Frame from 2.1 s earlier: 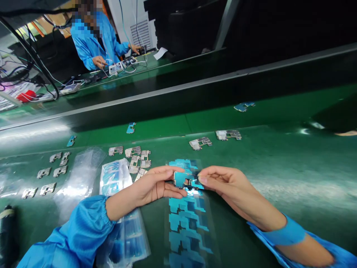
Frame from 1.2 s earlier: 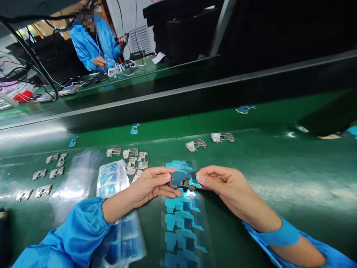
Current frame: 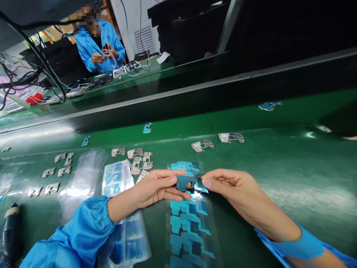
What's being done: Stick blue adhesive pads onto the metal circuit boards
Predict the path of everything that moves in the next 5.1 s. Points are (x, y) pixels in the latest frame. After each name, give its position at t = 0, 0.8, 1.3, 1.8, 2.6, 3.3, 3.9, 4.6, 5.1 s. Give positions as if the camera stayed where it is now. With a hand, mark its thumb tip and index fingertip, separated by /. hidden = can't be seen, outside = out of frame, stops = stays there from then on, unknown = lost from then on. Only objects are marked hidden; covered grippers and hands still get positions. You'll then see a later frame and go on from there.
metal circuit board: (189, 184) (190, 184) (190, 184) (192, 184) (192, 179) (240, 154) (232, 120) stops
blue adhesive pad: (188, 182) (189, 181) (189, 182) (190, 182) (192, 178) (243, 152) (232, 120) stops
metal circuit board: (202, 146) (202, 146) (202, 146) (202, 146) (202, 146) (202, 146) (202, 146) (200, 139) (167, 159)
left hand: (179, 179)/(187, 174) (180, 181)/(188, 175) (181, 180)/(188, 175) (181, 181)/(187, 175) (191, 175)/(179, 173) (230, 144)/(213, 154) (211, 109)/(204, 111) (199, 147)/(197, 139) (169, 171)/(166, 169)
right hand: (202, 181)/(200, 182) (201, 180)/(200, 182) (202, 181)/(200, 183) (201, 180)/(200, 182) (192, 178)/(196, 172) (233, 153)/(217, 156) (222, 153)/(217, 150) (200, 178)/(192, 171) (188, 206)/(184, 177)

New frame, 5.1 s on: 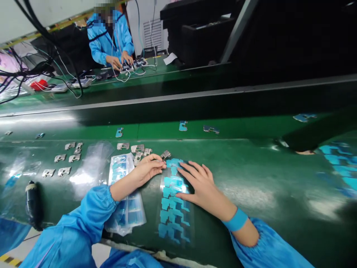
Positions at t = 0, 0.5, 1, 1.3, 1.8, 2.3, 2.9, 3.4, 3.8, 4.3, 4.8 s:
metal circuit board: (165, 156) (171, 159) (172, 162) (172, 164) (172, 175) (176, 182) (178, 186) stops
blue adhesive pad: hidden hidden hidden (176, 172) (190, 168) (180, 184) (179, 187) (179, 187) (179, 187) (177, 185) (176, 186)
left hand: (166, 164)/(163, 163) (168, 181)/(174, 163) (167, 179)/(173, 167) (168, 179)/(173, 168) (171, 181)/(168, 180) (176, 195)/(174, 178) (177, 199)/(177, 180) (177, 199)/(176, 180) (177, 200)/(176, 179) (177, 197)/(174, 179) (176, 195)/(174, 180)
right hand: (177, 191)/(176, 170) (179, 182)/(175, 176) (178, 181)/(175, 178) (180, 181)/(177, 178) (197, 171)/(199, 169) (185, 184)/(188, 182) (185, 183)/(186, 184) stops

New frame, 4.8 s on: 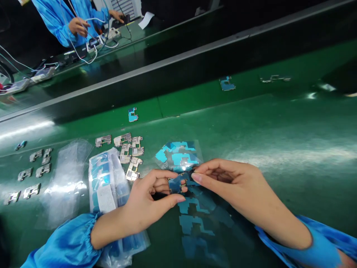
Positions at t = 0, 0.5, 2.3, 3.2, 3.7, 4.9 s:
metal circuit board: (182, 182) (182, 178) (149, 85) stops
blue adhesive pad: (181, 181) (181, 177) (149, 85) stops
metal circuit board: hidden hidden (137, 138) (214, 133) (220, 135) (220, 135)
metal circuit board: hidden hidden (159, 155) (265, 142) (277, 141) (277, 141)
clear sheet of blue pads: (196, 206) (196, 206) (196, 206) (196, 206) (187, 221) (181, 202)
left hand: (185, 200)/(177, 178) (182, 190)/(170, 173) (135, 145)/(134, 137) (208, 143)/(199, 122) (195, 234)/(184, 177) (180, 209)/(173, 190)
right hand: (193, 176)/(194, 180) (198, 164)/(198, 159) (163, 184)/(155, 153) (268, 148)/(281, 139) (220, 224)/(208, 219) (217, 172)/(214, 169)

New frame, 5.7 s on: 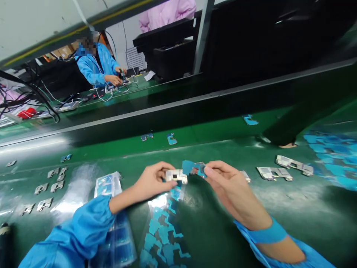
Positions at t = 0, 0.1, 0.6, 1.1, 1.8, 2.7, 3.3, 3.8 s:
metal circuit board: (176, 176) (175, 191) (175, 194) stops
blue adhesive pad: (194, 168) (182, 182) (174, 192) stops
left hand: (177, 184)/(175, 172) (177, 197)/(174, 184) (176, 211)/(173, 187) (174, 212)/(171, 190) (175, 212)/(171, 190) (176, 211)/(171, 190) (173, 207)/(171, 189) (166, 191)/(171, 188)
right hand: (204, 168)/(203, 169) (191, 178)/(192, 180) (182, 189)/(185, 189) (180, 191)/(184, 192) (180, 191)/(184, 193) stops

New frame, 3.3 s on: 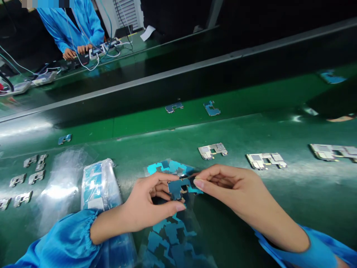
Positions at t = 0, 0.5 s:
left hand: (186, 207)/(180, 180) (175, 185)/(181, 180)

